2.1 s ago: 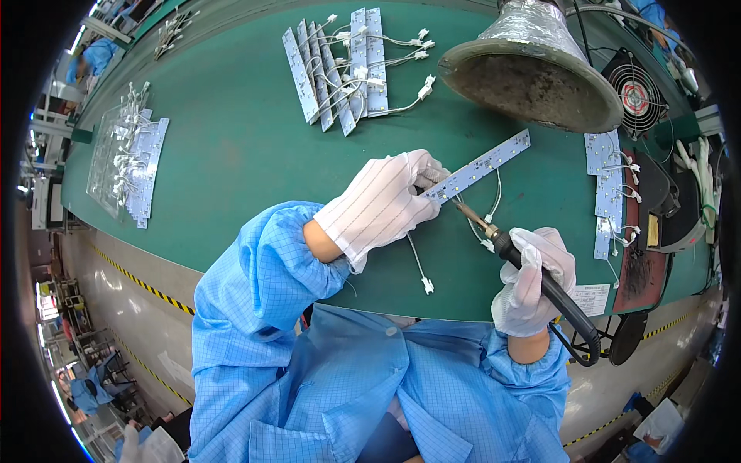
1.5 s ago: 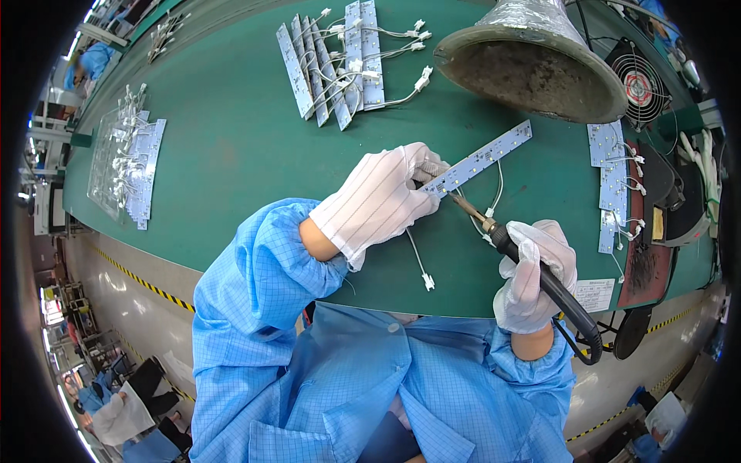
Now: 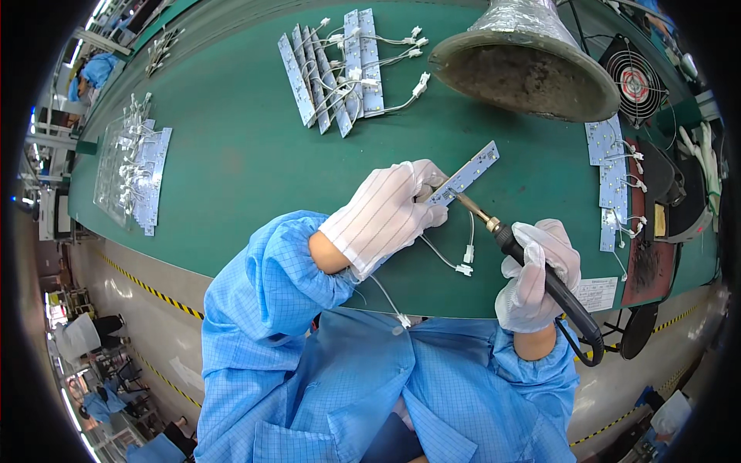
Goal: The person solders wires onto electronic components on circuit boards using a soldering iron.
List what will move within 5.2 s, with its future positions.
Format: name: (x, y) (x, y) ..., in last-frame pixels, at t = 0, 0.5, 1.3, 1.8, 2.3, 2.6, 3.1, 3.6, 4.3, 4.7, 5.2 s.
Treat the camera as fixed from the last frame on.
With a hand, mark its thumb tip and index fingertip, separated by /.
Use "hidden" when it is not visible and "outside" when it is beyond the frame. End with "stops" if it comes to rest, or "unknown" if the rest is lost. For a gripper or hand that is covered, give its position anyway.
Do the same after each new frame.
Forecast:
black-handled soldering iron: (531, 264) (530, 264) (535, 264) (533, 265) (547, 260) (556, 259) (538, 266) (535, 265) (531, 264) (539, 267) (537, 266)
LED circuit strip with white wires: (431, 207) (430, 207) (429, 204) (427, 206) (413, 215) (398, 237) (394, 241) stops
left hand: (440, 215)/(432, 193) (440, 216)/(430, 193) (438, 214)/(432, 187) (433, 214)/(429, 191) (427, 219)/(418, 193) (454, 207)/(427, 163) (445, 212)/(438, 189) (443, 214)/(438, 189) (450, 216)/(447, 189) (445, 208)/(436, 189) (449, 205)/(430, 192)
right hand: (527, 262)/(528, 231) (526, 263)/(526, 233) (536, 259)/(535, 233) (530, 257)/(529, 232) (540, 250)/(544, 227) (555, 249)/(556, 231) (530, 265)/(535, 236) (529, 269)/(532, 233) (528, 265)/(532, 231) (533, 256)/(539, 239) (535, 259)/(536, 233)

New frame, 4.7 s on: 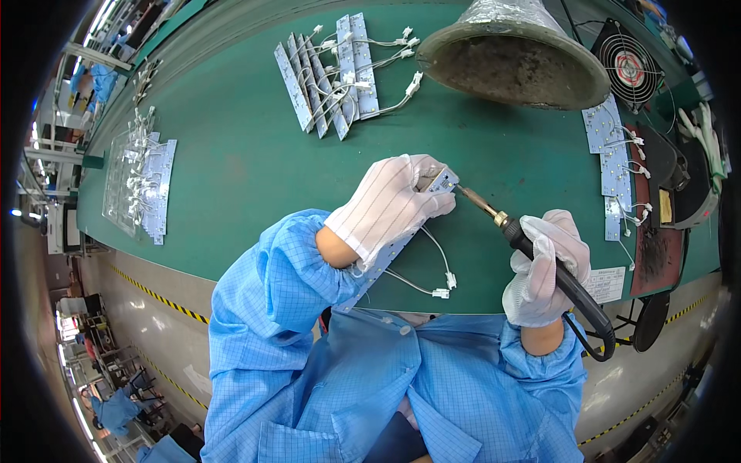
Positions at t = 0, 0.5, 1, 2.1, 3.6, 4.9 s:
black-handled soldering iron: (541, 258) (539, 257) (539, 255) (555, 234) (529, 263) (529, 267)
LED circuit strip with white wires: (396, 240) (396, 239) (397, 239) (216, 133) stops
LED circuit strip with white wires: (293, 87) (293, 87) (293, 87) (293, 87) (442, 191) (439, 189)
left hand: (446, 204)/(436, 186) (449, 201)/(430, 189) (447, 205)/(438, 184) (259, 89)/(234, 89) (444, 207)/(443, 178) (440, 209)/(437, 180)
right hand: (534, 247)/(538, 229) (537, 250)/(536, 223) (535, 247)/(536, 220) (544, 221)/(545, 202) (525, 255)/(523, 229) (521, 256)/(514, 233)

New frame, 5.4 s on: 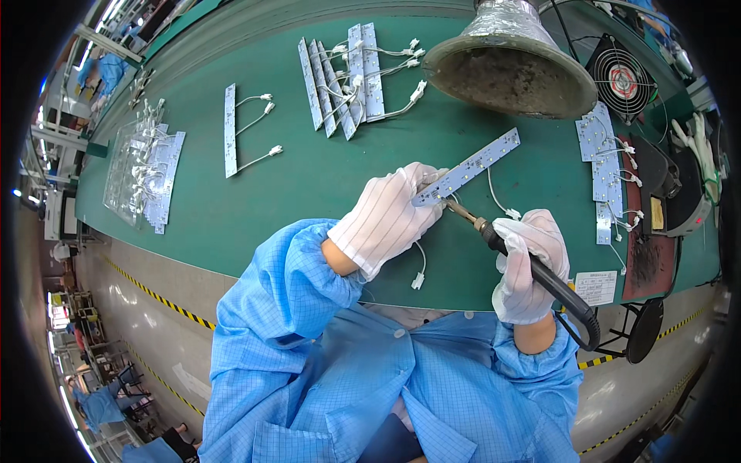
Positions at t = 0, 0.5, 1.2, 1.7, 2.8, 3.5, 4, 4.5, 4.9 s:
black-handled soldering iron: (522, 259) (550, 252) (522, 258) (519, 257) (522, 258) (544, 258) (535, 257) (532, 256) (538, 260)
LED circuit strip with white wires: (435, 191) (414, 208) (424, 206) (423, 204) (424, 202) (404, 245) stops
left hand: (436, 208)/(435, 176) (437, 214)/(419, 172) (444, 211)/(429, 193) (442, 210)/(428, 189) (443, 207)/(423, 189) (454, 206)/(443, 193) (451, 206)/(443, 197) (449, 212)/(446, 192) (448, 206)/(440, 194)
right hand: (518, 249)/(511, 228) (547, 244)/(547, 225) (517, 252)/(517, 226) (515, 252)/(511, 227) (519, 249)/(515, 224) (536, 246)/(541, 226) (531, 250)/(531, 226) (528, 250)/(528, 224) (535, 252)/(535, 227)

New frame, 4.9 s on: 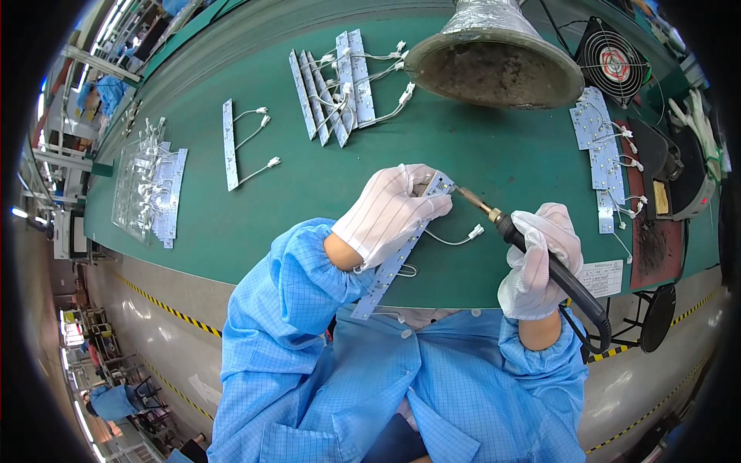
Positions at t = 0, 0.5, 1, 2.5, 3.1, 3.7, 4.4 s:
black-handled soldering iron: (536, 253) (534, 252) (543, 249) (546, 226) (566, 227) (522, 256) (520, 254)
LED circuit strip with white wires: (403, 245) (403, 246) (402, 245) (219, 145) stops
LED circuit strip with white wires: (302, 95) (302, 95) (302, 95) (303, 85) (322, 151) (432, 189) (432, 190)
left hand: (444, 205)/(437, 193) (444, 207)/(437, 195) (446, 204)/(434, 187) (332, 105)/(310, 110) (306, 201)/(313, 152) (431, 200)/(428, 184) (430, 200)/(429, 184)
right hand: (533, 246)/(530, 220) (528, 247)/(527, 218) (534, 240)/(533, 216) (538, 218)/(540, 203) (571, 218)/(557, 195) (506, 255)/(507, 230) (516, 245)/(509, 223)

